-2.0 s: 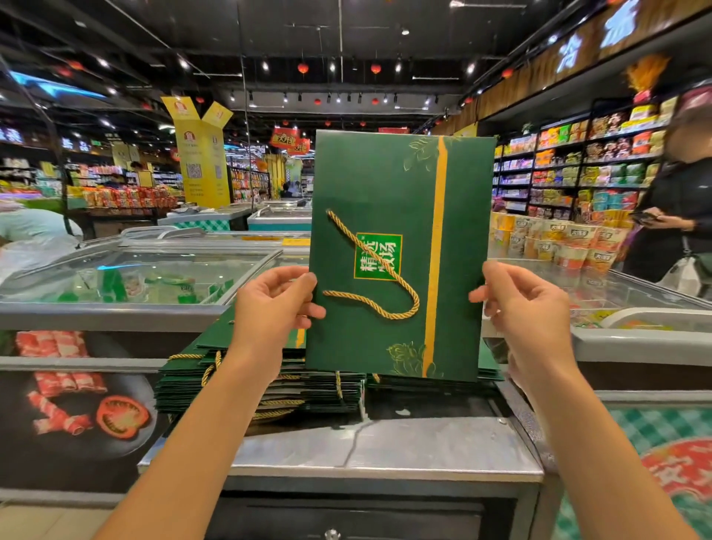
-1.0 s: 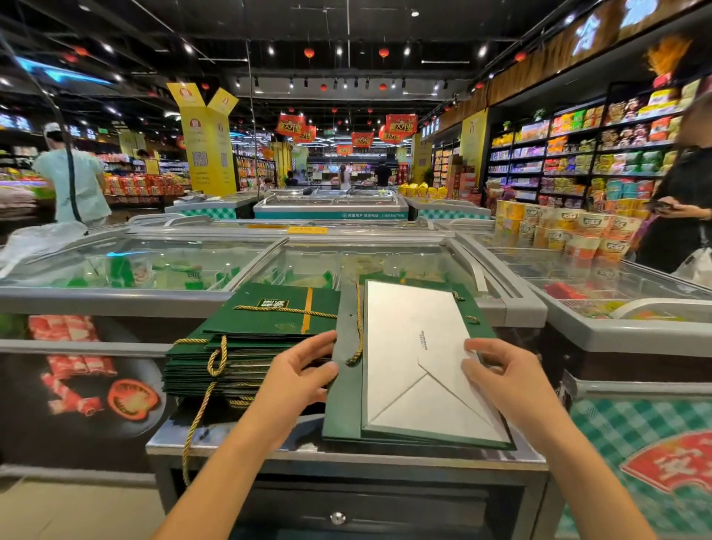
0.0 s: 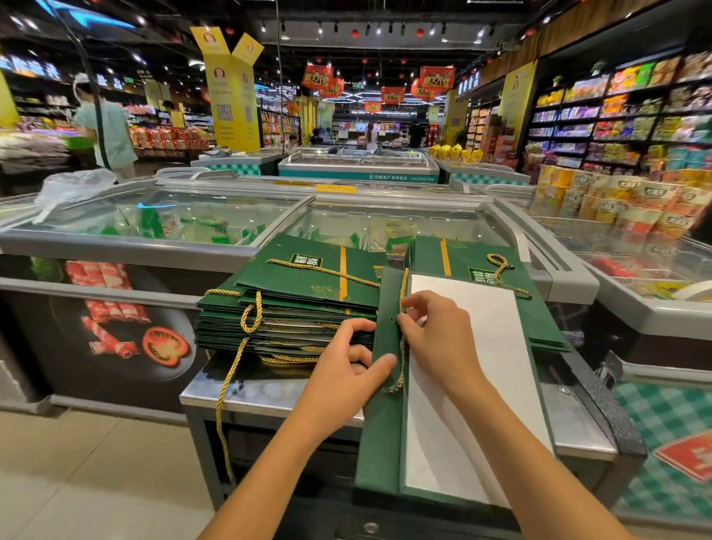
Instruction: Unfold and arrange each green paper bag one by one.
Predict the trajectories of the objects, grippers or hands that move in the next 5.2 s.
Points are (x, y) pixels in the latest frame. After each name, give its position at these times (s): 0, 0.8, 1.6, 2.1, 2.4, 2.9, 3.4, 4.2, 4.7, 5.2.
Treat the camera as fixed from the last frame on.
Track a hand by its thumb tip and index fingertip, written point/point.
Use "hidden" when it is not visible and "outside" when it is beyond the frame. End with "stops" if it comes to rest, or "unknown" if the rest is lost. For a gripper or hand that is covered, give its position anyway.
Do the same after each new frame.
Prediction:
green paper bag with gold rope handles: (447, 367) (452, 399) (454, 410) (455, 400) (452, 397) (455, 399) (456, 398) stops
left hand: (392, 357)/(380, 329) (383, 366)/(376, 348) (394, 366)/(384, 359) (392, 366)/(383, 357) (390, 366)/(384, 354) (393, 366)/(390, 349) (384, 352)/(397, 342) (392, 357)/(399, 349) (376, 346)/(381, 352) (370, 345)/(376, 351)
right hand: (400, 313)/(403, 301) (439, 306)/(454, 292) (413, 343)/(414, 336) (416, 346)/(414, 340) (407, 353)/(406, 345) (414, 349)/(410, 341) (412, 351)/(405, 346) (406, 356)/(393, 343) (400, 358)/(382, 341) (399, 356)/(382, 344)

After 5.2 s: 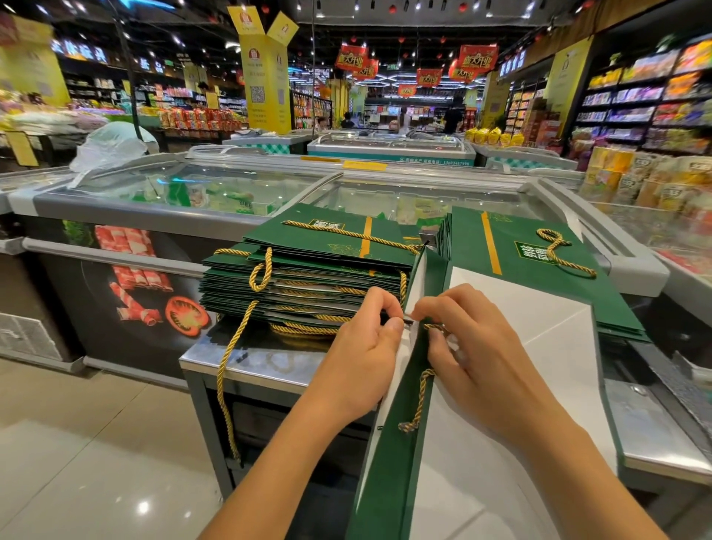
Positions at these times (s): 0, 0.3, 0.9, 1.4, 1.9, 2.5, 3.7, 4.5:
green paper bag with gold rope handles: (495, 381) (494, 384) (499, 383) (495, 386) (496, 388) (519, 322) (592, 196) (547, 248)
left hand: (396, 316)/(402, 323) (375, 303)/(383, 312) (415, 339)/(396, 320) (414, 339)/(400, 318) (402, 333)/(411, 328) (385, 286)/(396, 276) (482, 193)/(480, 180) (503, 222)/(496, 194)
right hand: (431, 331)/(410, 316) (433, 330)/(418, 319) (462, 301)/(463, 284) (486, 326)/(483, 326) (523, 306)/(521, 308) (622, 290)/(632, 278) (668, 221)/(653, 207) (581, 251)/(588, 237)

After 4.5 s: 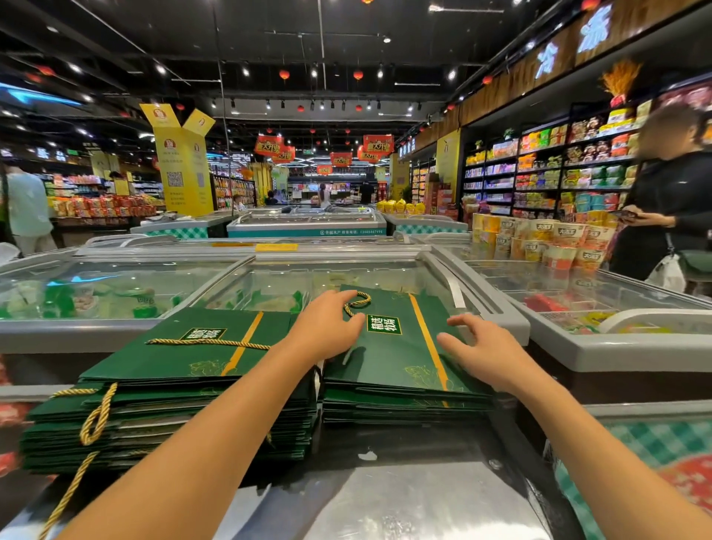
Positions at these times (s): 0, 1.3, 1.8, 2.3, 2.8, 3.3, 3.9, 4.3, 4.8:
green paper bag with gold rope handles: (214, 342) (217, 342) (225, 341) (238, 351) (242, 351) (227, 329) (240, 440) (244, 454) (249, 452)
left hand: (367, 314)/(362, 287) (153, 342)/(130, 345) (134, 332)/(132, 331) (181, 365)/(159, 385) (155, 375)/(143, 370) (114, 386)/(108, 358) (126, 483)/(128, 469) (137, 470)/(134, 467) (139, 472)/(139, 469)
right hand: (433, 332)/(442, 315) (269, 333)/(297, 363) (266, 320)/(279, 345) (271, 344)/(317, 360) (258, 356)/(315, 364) (240, 348)/(300, 306) (295, 517)/(314, 418) (346, 436)/(357, 441) (366, 432)/(374, 412)

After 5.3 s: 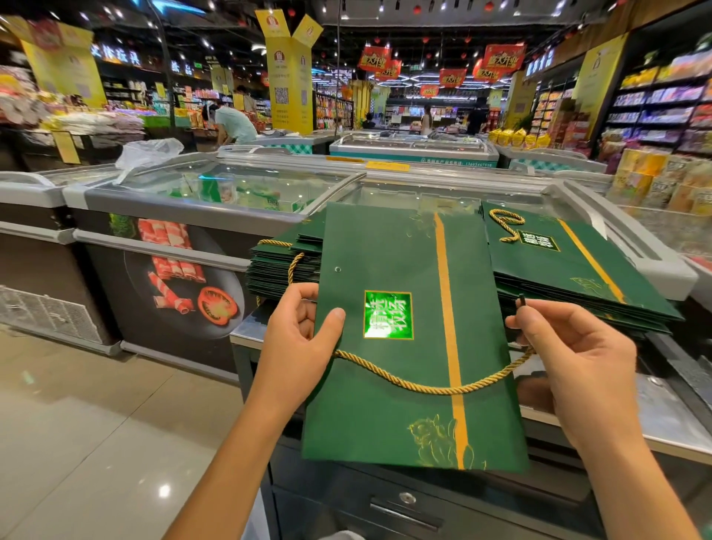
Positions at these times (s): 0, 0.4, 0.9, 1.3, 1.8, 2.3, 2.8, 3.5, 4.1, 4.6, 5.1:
green paper bag with gold rope handles: (412, 325) (444, 375) (440, 383) (439, 380) (437, 378) (437, 378) (438, 375) (434, 371) (436, 379) stops
left hand: (339, 311)/(335, 295) (373, 335)/(372, 311) (375, 345)/(378, 320) (373, 349)/(377, 315) (370, 346)/(383, 316) (385, 318)/(395, 302) (325, 282)/(333, 282) (364, 327)/(363, 300) (362, 326)/(363, 296) (368, 326)/(362, 295) (361, 319)/(367, 308)
right hand: (526, 316)/(519, 310) (428, 314)/(427, 300) (404, 315)/(399, 307) (399, 314)/(392, 304) (400, 315)/(384, 301) (404, 317)/(395, 306) (399, 316)/(386, 300) (387, 334)/(391, 308) (432, 316)/(431, 311) (457, 295)/(449, 298) (447, 309)/(443, 296)

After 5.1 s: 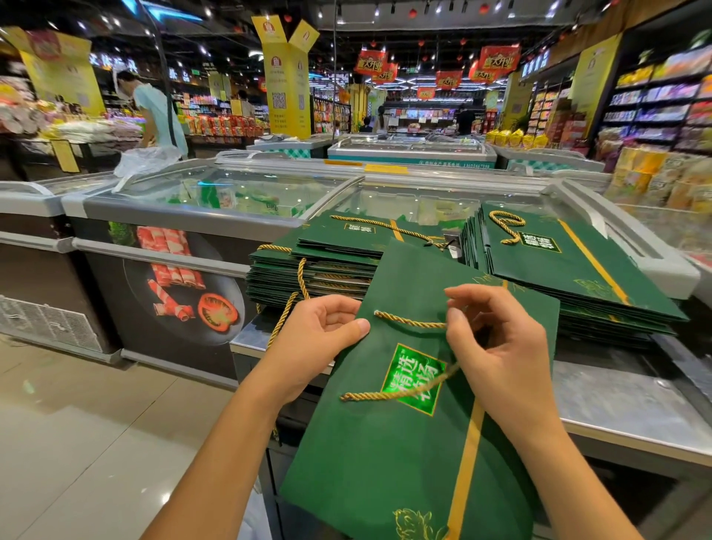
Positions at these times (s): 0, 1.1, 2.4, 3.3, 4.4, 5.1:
green paper bag with gold rope handles: (436, 387) (462, 78) (428, 305) stops
left hand: (363, 326)/(369, 314) (323, 108)/(325, 102) (364, 348)/(347, 285) (361, 341)/(346, 281) (359, 336)/(346, 282) (360, 338)/(351, 285)
right hand: (450, 314)/(446, 302) (640, 77)/(616, 93) (384, 274)/(397, 263) (347, 248)/(353, 243) (385, 311)/(375, 285) (374, 315)/(365, 305)

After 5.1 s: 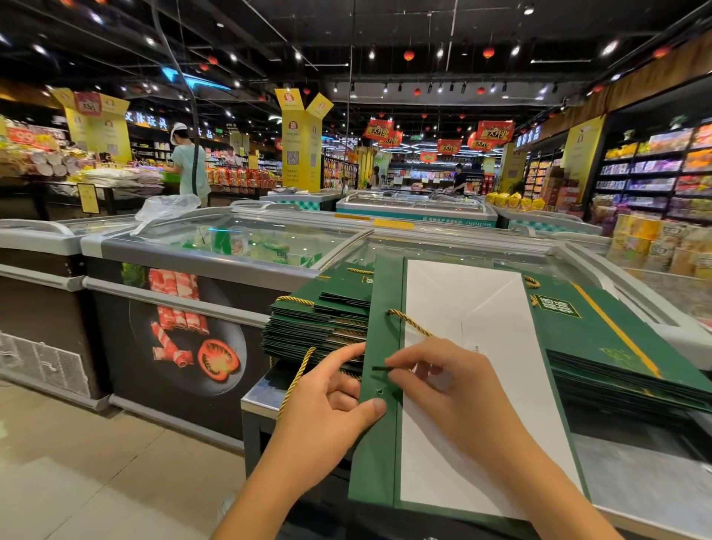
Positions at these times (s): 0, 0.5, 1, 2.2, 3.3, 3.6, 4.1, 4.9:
left hand: (383, 402)/(375, 344) (378, 407)/(370, 370) (367, 396)/(380, 358) (371, 390)/(381, 389) (376, 401)/(373, 348) (374, 401)/(370, 348) (377, 389)/(371, 355) (378, 375)/(384, 376)
right hand: (397, 378)/(389, 367) (403, 397)/(399, 396) (397, 402)/(392, 403) (391, 398)/(377, 387) (407, 390)/(406, 388) (397, 408)/(397, 378) (421, 381)/(417, 375) (532, 400)/(530, 385)

